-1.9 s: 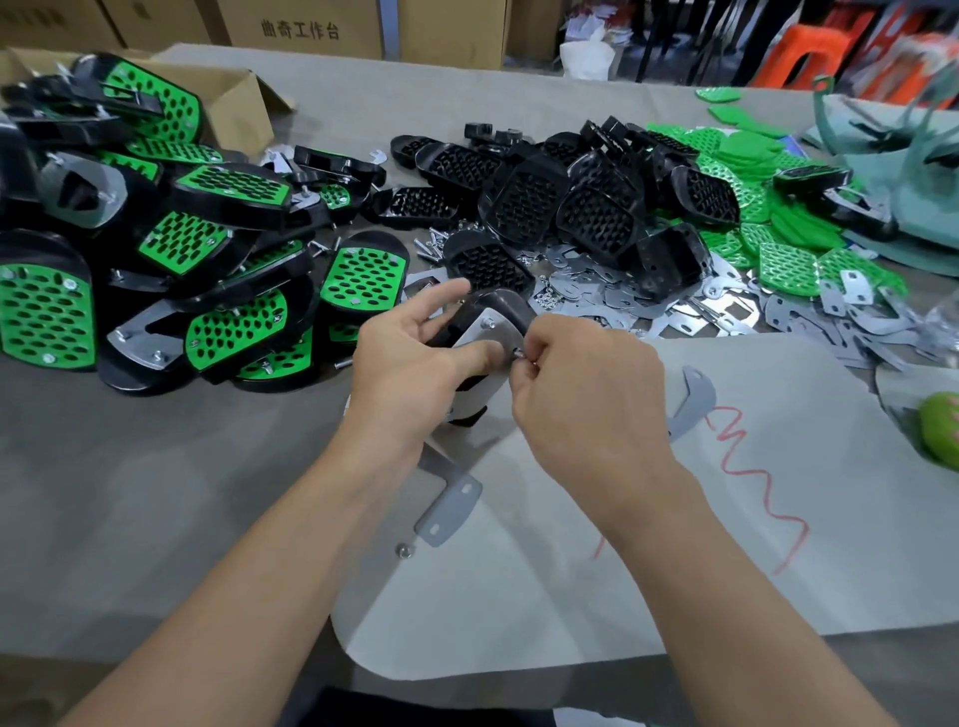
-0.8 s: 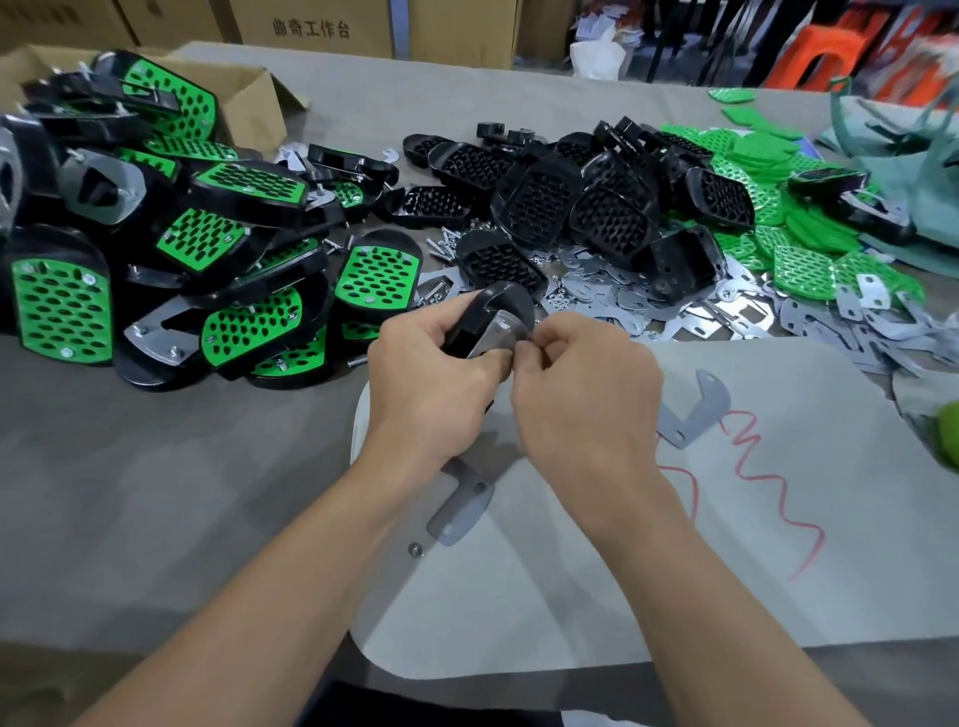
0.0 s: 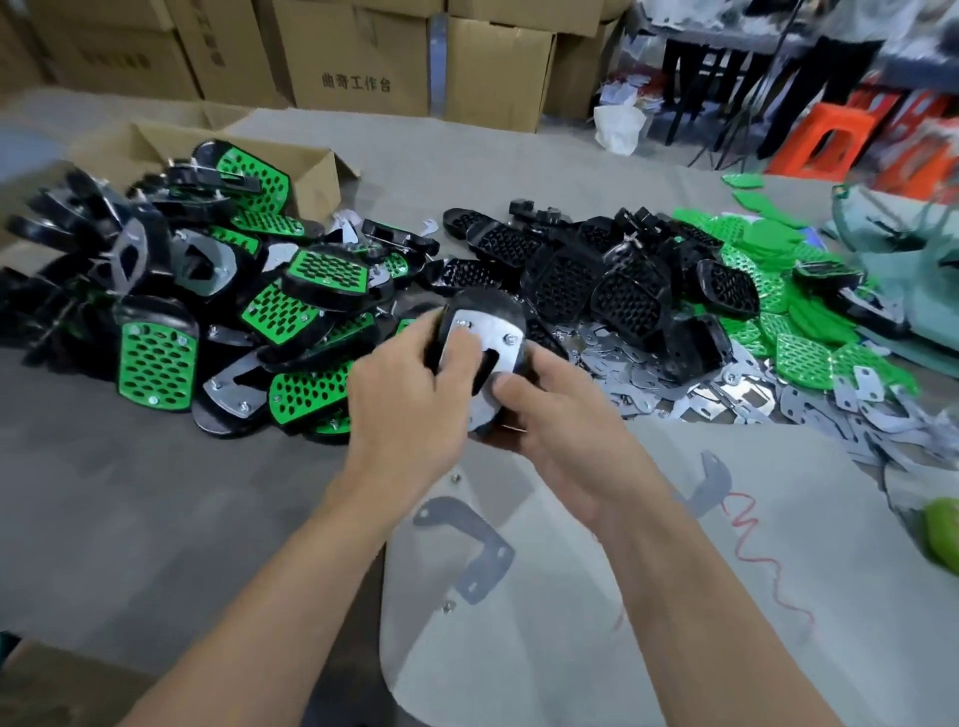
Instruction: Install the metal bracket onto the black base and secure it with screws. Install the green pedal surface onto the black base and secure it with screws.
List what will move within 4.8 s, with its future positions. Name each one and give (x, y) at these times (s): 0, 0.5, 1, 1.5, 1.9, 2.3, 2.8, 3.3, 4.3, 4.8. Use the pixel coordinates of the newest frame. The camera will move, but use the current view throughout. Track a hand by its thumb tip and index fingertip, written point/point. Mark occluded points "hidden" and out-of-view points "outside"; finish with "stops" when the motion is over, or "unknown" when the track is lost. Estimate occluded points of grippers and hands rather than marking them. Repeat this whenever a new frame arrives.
assembled green and black pedal with metal bracket: (479, 357) (424, 225) (306, 216) (329, 247) (347, 271) stops
black perforated pedal base: (542, 339) (542, 339) (542, 339) (516, 339) (550, 341) (593, 354) (587, 361) (599, 378) (578, 391) (583, 405)
green perforated pedal surface: hidden hidden hidden hidden hidden hidden (740, 353) (628, 391) (600, 458) (593, 415)
left hand: (464, 335)/(467, 356) (393, 248)/(400, 183) (286, 245)/(288, 171) (411, 212)/(435, 204) (542, 330)/(549, 291) (569, 346)/(594, 336) (569, 350)/(585, 336) (582, 339)/(608, 347) (537, 360)/(565, 362) (548, 369)/(581, 377)
right hand: (486, 383)/(469, 363) (459, 241)/(481, 172) (351, 217)/(351, 241) (511, 335)/(537, 331) (544, 364)/(552, 328) (736, 324)/(717, 293) (762, 341)/(744, 310) (635, 359)/(638, 348) (619, 470)/(599, 429) (608, 396)/(596, 387)

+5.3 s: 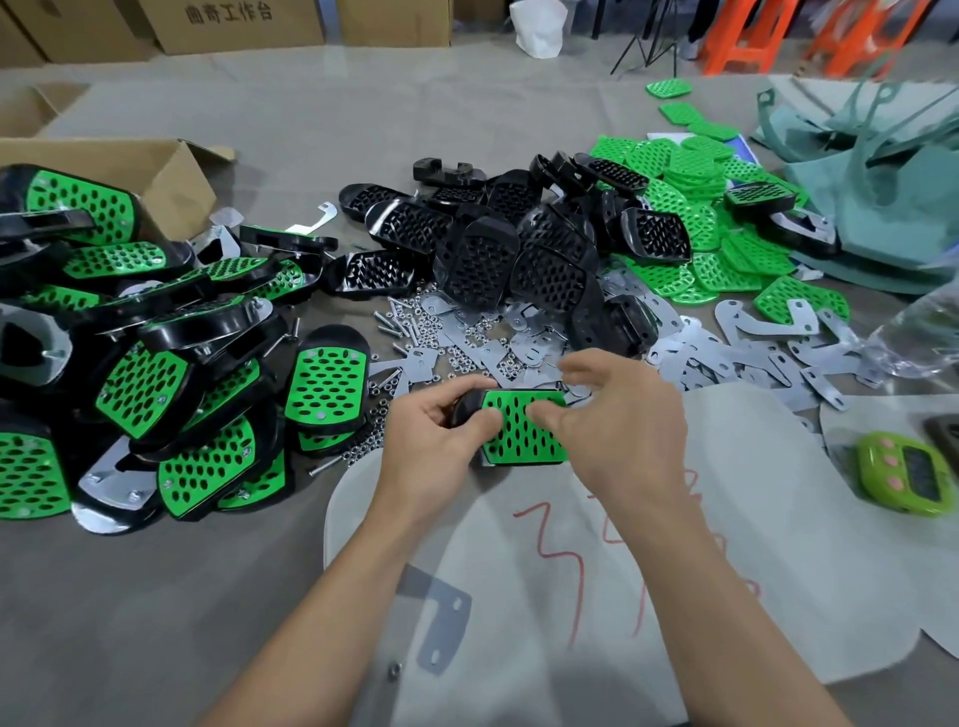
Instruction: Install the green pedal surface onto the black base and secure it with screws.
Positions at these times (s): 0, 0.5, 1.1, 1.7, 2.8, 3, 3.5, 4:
black perforated pedal base: (512, 426) (521, 445) (513, 447) (518, 427) (519, 442) (510, 426) (503, 410) (517, 402)
green perforated pedal surface: (523, 427) (530, 450) (519, 451) (522, 424) (523, 429) (512, 412) (506, 394) (522, 392)
left hand: (497, 415)/(503, 391) (521, 426)/(524, 408) (520, 424)/(498, 427) (515, 404)/(522, 371) (514, 449)/(524, 422) (501, 433)/(518, 410) (492, 415)/(502, 393) (513, 411)/(505, 383)
right hand: (531, 403)/(558, 361) (538, 434)/(552, 402) (530, 424)/(510, 406) (554, 406)/(543, 377) (552, 404)/(542, 391) (526, 420)/(517, 383) (511, 452)/(503, 388) (525, 449)/(513, 407)

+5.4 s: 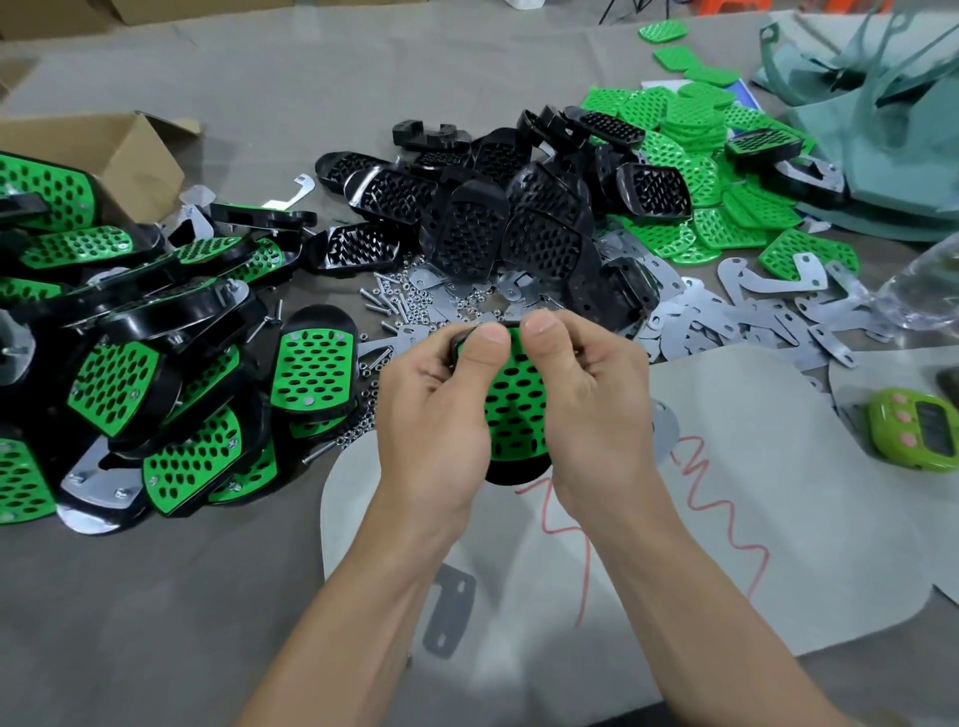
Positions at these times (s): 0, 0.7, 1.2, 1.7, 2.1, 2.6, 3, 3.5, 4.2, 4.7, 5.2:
black perforated pedal base: (511, 403) (549, 442) (540, 423) (506, 408) (491, 383) (512, 406) (498, 408) (542, 432) (521, 412) (509, 416) (492, 418)
green perforated pedal surface: (514, 397) (543, 440) (537, 426) (503, 409) (489, 384) (512, 408) (498, 409) (543, 433) (520, 413) (503, 417) (486, 419)
left hand: (502, 323)/(519, 350) (507, 381)/(505, 407) (513, 322)/(477, 411) (472, 322)/(447, 425) (434, 319)/(456, 417) (456, 354)/(472, 439) (445, 323)/(444, 434) (504, 370)/(502, 438) (467, 357)/(453, 423) (446, 346)/(408, 410) (446, 348)/(419, 403)
right hand: (531, 307)/(513, 357) (488, 351)/(480, 307) (507, 263)/(544, 344) (491, 238)/(512, 330) (553, 247)/(537, 358) (550, 285)/(551, 375) (528, 293)/(542, 375) (506, 355)/(529, 381) (531, 285)/(505, 367) (523, 369)/(477, 369) (501, 381)/(461, 377)

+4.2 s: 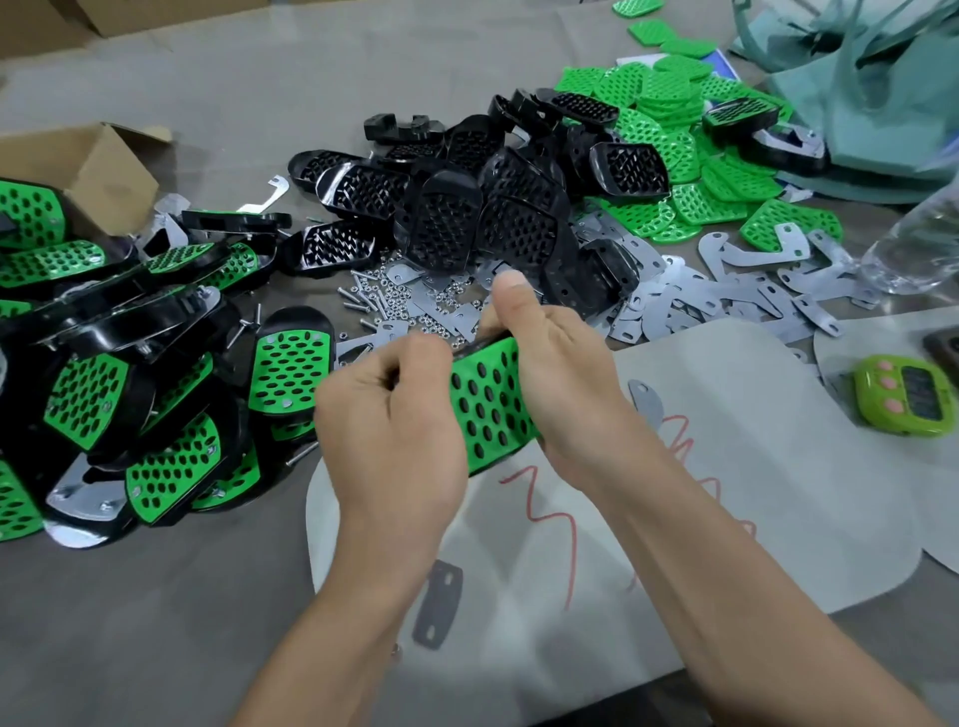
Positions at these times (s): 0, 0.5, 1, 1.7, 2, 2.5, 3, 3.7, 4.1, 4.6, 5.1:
black perforated pedal base: (490, 402) (474, 406) (461, 409) (448, 434) (431, 397) (452, 391) (469, 393) (474, 382) (464, 382) (462, 387) (484, 370)
green perforated pedal surface: (489, 403) (468, 408) (455, 411) (441, 435) (425, 399) (447, 397) (461, 398) (468, 386) (458, 386) (455, 391) (472, 371)
left hand: (430, 349)/(419, 416) (408, 339)/(370, 406) (409, 342)/(383, 399) (423, 361)/(406, 405) (369, 343)/(344, 404) (373, 325)/(356, 416) (476, 337)/(465, 378) (462, 323)/(468, 346) (459, 316)/(428, 382) (463, 323)/(466, 364) (430, 357)/(451, 339)
right hand: (494, 273)/(474, 357) (484, 358)/(439, 361) (467, 372)/(430, 370) (476, 455)/(417, 412) (451, 381)/(416, 374) (474, 336)/(430, 370) (470, 324)/(441, 366) (498, 371)/(472, 354) (488, 379)/(460, 356) (487, 411)/(454, 380) (492, 371)/(478, 354)

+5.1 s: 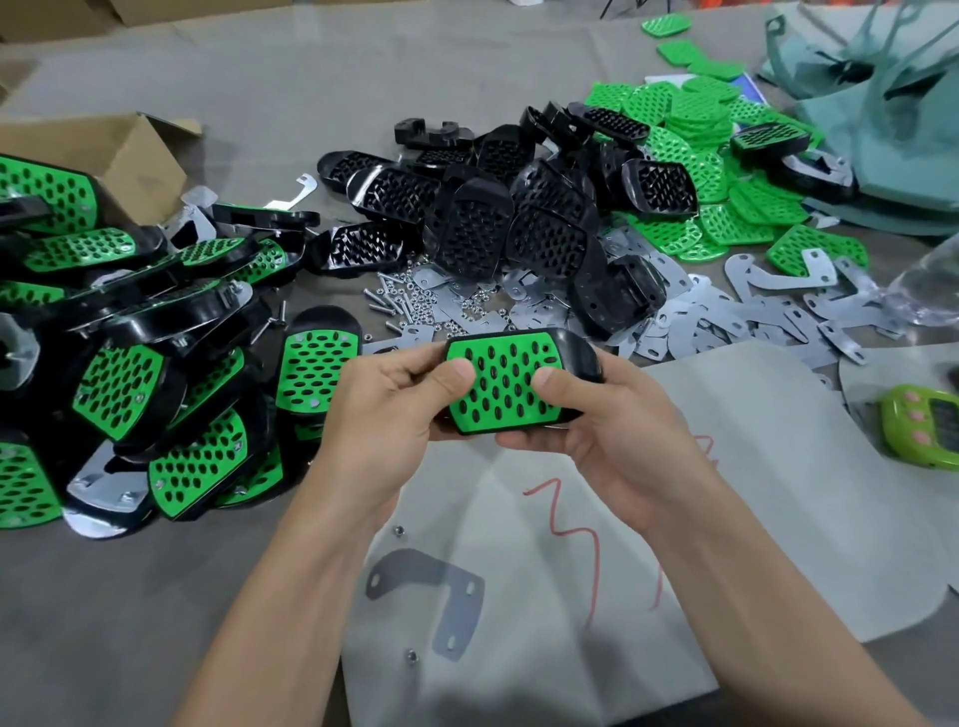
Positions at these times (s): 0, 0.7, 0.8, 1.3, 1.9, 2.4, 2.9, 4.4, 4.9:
black perforated pedal base: (517, 381) (503, 392) (498, 410) (498, 436) (496, 432) (508, 415) (492, 417) (476, 432) (476, 430)
green perforated pedal surface: (505, 381) (492, 394) (484, 410) (489, 434) (487, 431) (503, 413) (493, 416) (469, 426) (471, 422)
small silver screw: hidden hidden hidden hidden hidden (485, 390) hidden (449, 390) (446, 393)
small silver screw: hidden hidden hidden hidden hidden hidden hidden (446, 444) (484, 464)
left hand: (464, 364)/(484, 348) (463, 411)/(476, 375) (453, 423)/(467, 394) (456, 468)/(478, 414) (454, 455)/(467, 403) (474, 420)/(487, 397) (481, 426)/(496, 386) (448, 417)/(457, 392) (476, 469)/(417, 350)
right hand: (526, 382)/(513, 364) (543, 360)/(525, 362) (553, 331)/(542, 329) (427, 316)/(398, 328) (408, 288)/(388, 292) (503, 394)/(498, 379) (493, 395)/(482, 402) (419, 294)/(414, 292) (444, 278)/(435, 282)

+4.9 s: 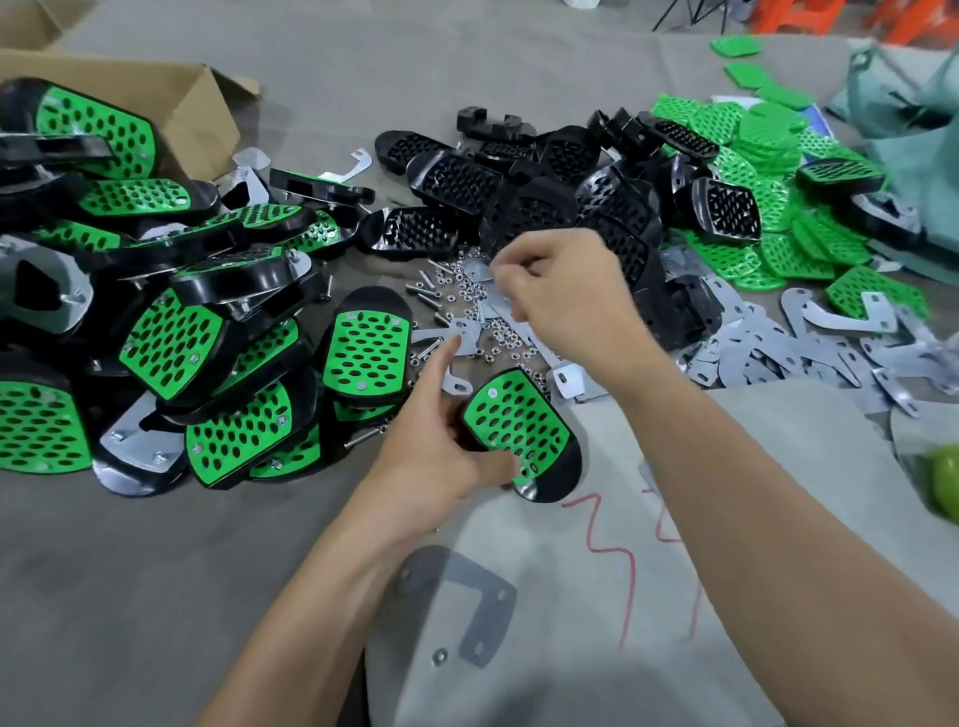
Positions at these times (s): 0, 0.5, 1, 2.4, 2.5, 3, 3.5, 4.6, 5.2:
black perforated pedal base: (520, 435) (529, 439) (530, 440) (535, 435) (533, 434) (536, 437) (541, 437) (547, 452) (525, 426)
green perforated pedal surface: (515, 426) (524, 430) (526, 433) (530, 427) (529, 426) (531, 429) (539, 429) (545, 442) (524, 420)
small silver screw: (493, 393) (506, 393) (507, 397) (511, 389) (510, 391) (515, 392) (529, 391) (531, 403) hidden
small silver screw: hidden (598, 429) (574, 457) (585, 437) (598, 426) (578, 450) hidden (580, 463) (565, 446)
left hand: (518, 475)/(465, 344) (509, 468)/(517, 358) (516, 471)/(531, 372) (520, 464)/(544, 367) (518, 464)/(543, 368) (527, 467)/(544, 366) (529, 472)/(555, 369) (535, 485)/(565, 378) (510, 463)/(544, 365)
right hand: (505, 274)/(496, 277) (601, 441)/(602, 426) (584, 464)/(589, 473) (591, 449)/(592, 445) (606, 435)/(604, 434) (586, 455)/(582, 458) (582, 461)/(573, 465) (591, 466)/(581, 471) (564, 460)/(581, 422)

